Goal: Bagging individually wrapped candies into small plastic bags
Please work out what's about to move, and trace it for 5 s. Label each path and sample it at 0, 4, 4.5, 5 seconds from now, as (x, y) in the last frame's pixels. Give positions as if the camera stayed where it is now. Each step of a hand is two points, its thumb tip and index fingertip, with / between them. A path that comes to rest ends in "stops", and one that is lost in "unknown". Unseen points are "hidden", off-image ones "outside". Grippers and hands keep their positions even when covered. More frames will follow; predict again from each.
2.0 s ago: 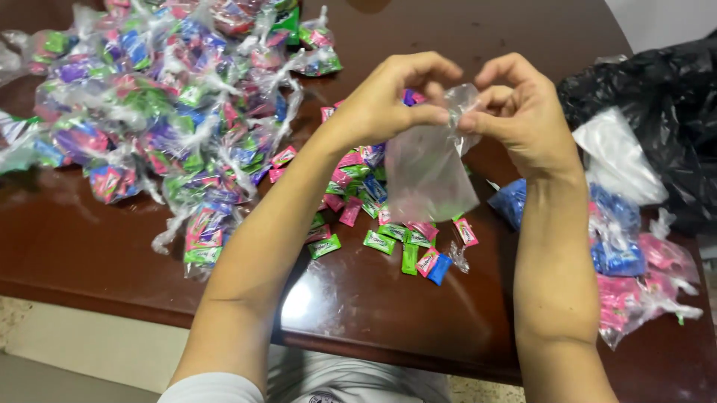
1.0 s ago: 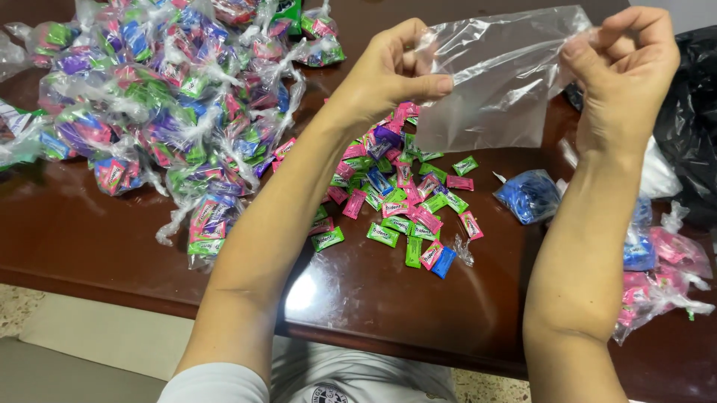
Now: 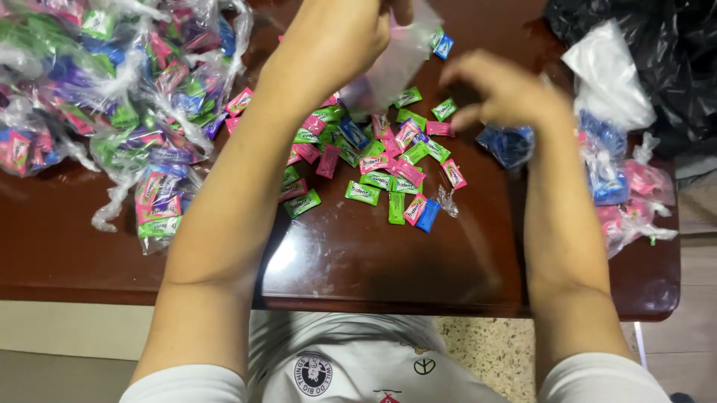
clear plastic bag: (398, 62) (401, 96) (410, 95) (446, 81)
pink wrapped candy: hidden (422, 65) (432, 65) (450, 57)
bunch of pink and green candies: (406, 177) (397, 173) (467, 78) (488, 51)
left hand: (372, 19)/(397, 20) (413, 53)/(404, 65) (429, 50)/(414, 73) (403, 62)/(382, 59)
right hand: (454, 122)/(445, 78) (410, 191)/(423, 181) (466, 92)/(475, 80) (472, 59)/(499, 38)

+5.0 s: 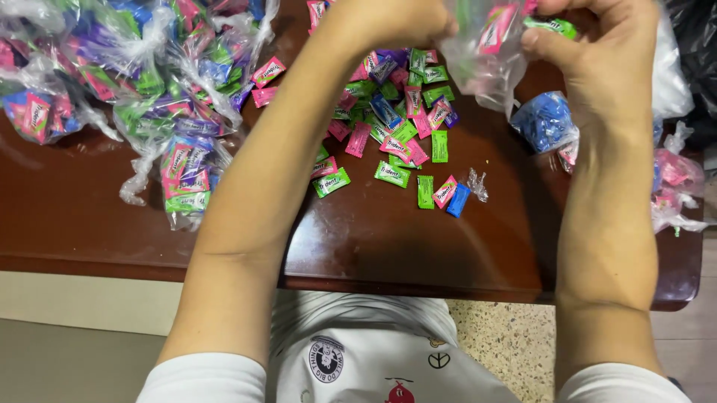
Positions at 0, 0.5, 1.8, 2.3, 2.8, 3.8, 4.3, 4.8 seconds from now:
clear plastic bag: (490, 56) (486, 71) hidden hidden (451, 69) (429, 10) (422, 21) (409, 14)
bunch of pink and green candies: (546, 22) (573, 1) hidden hidden hidden hidden hidden hidden
bunch of blue, pink and green candies: (445, 194) (445, 194) (434, 193) (429, 194) (556, 30) hidden hidden hidden
bunch of green wrapped candies: hidden hidden hidden hidden hidden hidden outside (400, 10)
left hand: (442, 35)/(422, 31) (463, 56)/(447, 60) unknown
right hand: (521, 33)/(555, 9) outside (441, 202)/(418, 182) (452, 192)/(433, 192) (513, 34)/(548, 28) (441, 12)/(446, 10) outside outside

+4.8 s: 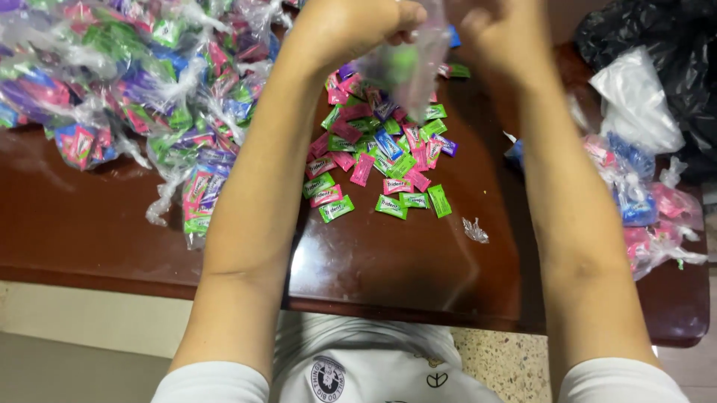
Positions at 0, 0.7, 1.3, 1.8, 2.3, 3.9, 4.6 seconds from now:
clear plastic bag: (409, 65) (396, 61) (425, 82) (451, 83) outside (477, 32) (466, 42)
bunch of pink and blue candies: (451, 39) (441, 34) (440, 6) hidden hidden hidden hidden
left hand: (415, 20)/(405, 40) (405, 11)/(394, 37) (438, 38)/(433, 17) outside/(436, 9) outside (473, 24)/outside (466, 32)/outside
right hand: (468, 39)/(446, 23) (418, 68)/(419, 58) (437, 19)/(448, 15) (462, 47)/(463, 33) (440, 42)/(463, 61) outside/(489, 11) (482, 10)/outside

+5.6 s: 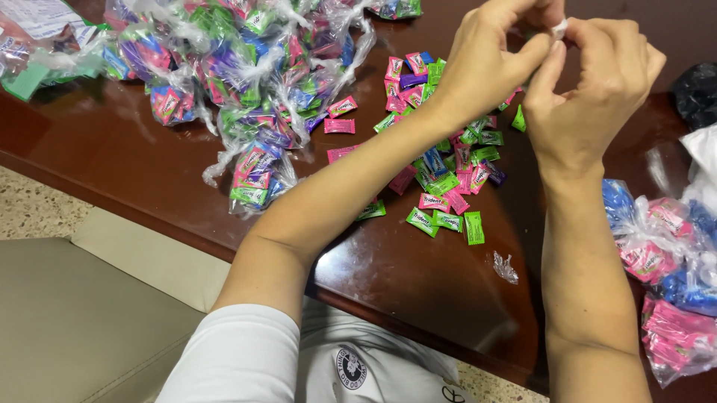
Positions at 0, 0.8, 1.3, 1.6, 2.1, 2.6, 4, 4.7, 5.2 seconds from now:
clear plastic bag: hidden hidden hidden hidden hidden hidden (552, 119) (575, 94) (557, 101)
right hand: (557, 43)/(561, 31) outside (592, 107)/(591, 86) (712, 190)/outside outside (714, 178)/outside (624, 59)/(648, 34) (661, 67)/outside (529, 110)/(594, 59)

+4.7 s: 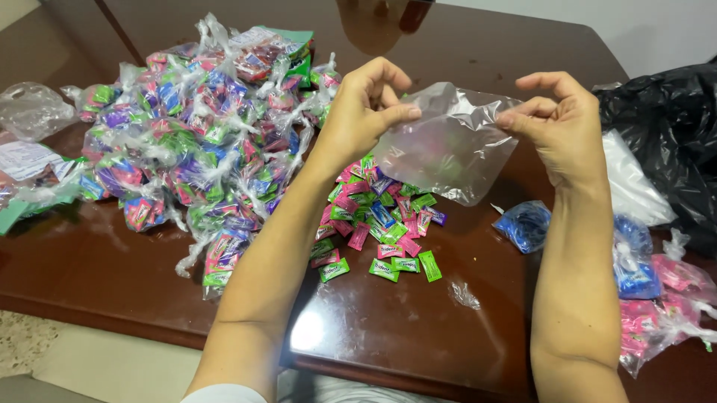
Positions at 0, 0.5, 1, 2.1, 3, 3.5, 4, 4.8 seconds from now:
clear plastic bag: (450, 143) (436, 150) (424, 133) (408, 126) (417, 152) (412, 139) (389, 120) (389, 129)
bunch of green and blue candies: hidden hidden hidden (445, 96) (409, 118) (398, 164) hidden hidden
left hand: (422, 111)/(409, 88) (458, 135)/(429, 116) (394, 131)/(418, 130) (382, 128)/(395, 115) (400, 139)/(411, 127) (384, 131)/(397, 91) (365, 103)/(360, 82) (364, 106)/(373, 66)
right hand: (498, 117)/(519, 86) (422, 160)/(448, 120) (457, 139)/(466, 112) (435, 106)/(446, 82) (404, 125)/(406, 111) (431, 96)/(426, 89) (426, 140)/(415, 128) (430, 137)/(425, 125)

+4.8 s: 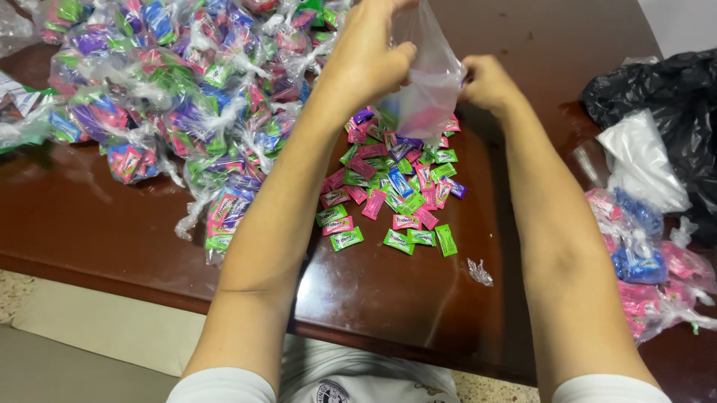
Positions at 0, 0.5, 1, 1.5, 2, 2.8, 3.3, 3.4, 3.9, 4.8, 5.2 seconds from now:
clear plastic bag: (426, 81) (427, 112) (406, 33) (416, 45) (419, 64) (420, 98) (394, 36) (397, 41) (398, 57) (375, 50) (389, 50)
pink wrapped candy: (465, 78) (423, 60) hidden hidden hidden hidden hidden hidden hidden hidden hidden
bunch of purple and blue candies: hidden hidden (423, 87) (438, 85) (455, 100) hidden hidden hidden hidden hidden hidden
left hand: (401, 50)/outside (426, 75)/(441, 40) outside/(371, 3) (390, 5)/(379, 15) (398, 28)/(384, 13) (418, 65)/(429, 42) (382, 5)/outside (383, 3)/(370, 12) (383, 24)/(374, 24) outside/(359, 9) (376, 1)/(365, 12)
right hand: (454, 95)/(451, 81) (422, 72)/(435, 36) (435, 84)/(429, 54) (427, 101)/(422, 78) (453, 113)/(457, 98) (423, 54)/(430, 38) (420, 85)/(417, 43) (419, 86)/(409, 54) (430, 90)/(423, 76) (410, 103)/(383, 71) (403, 106)/(400, 85)

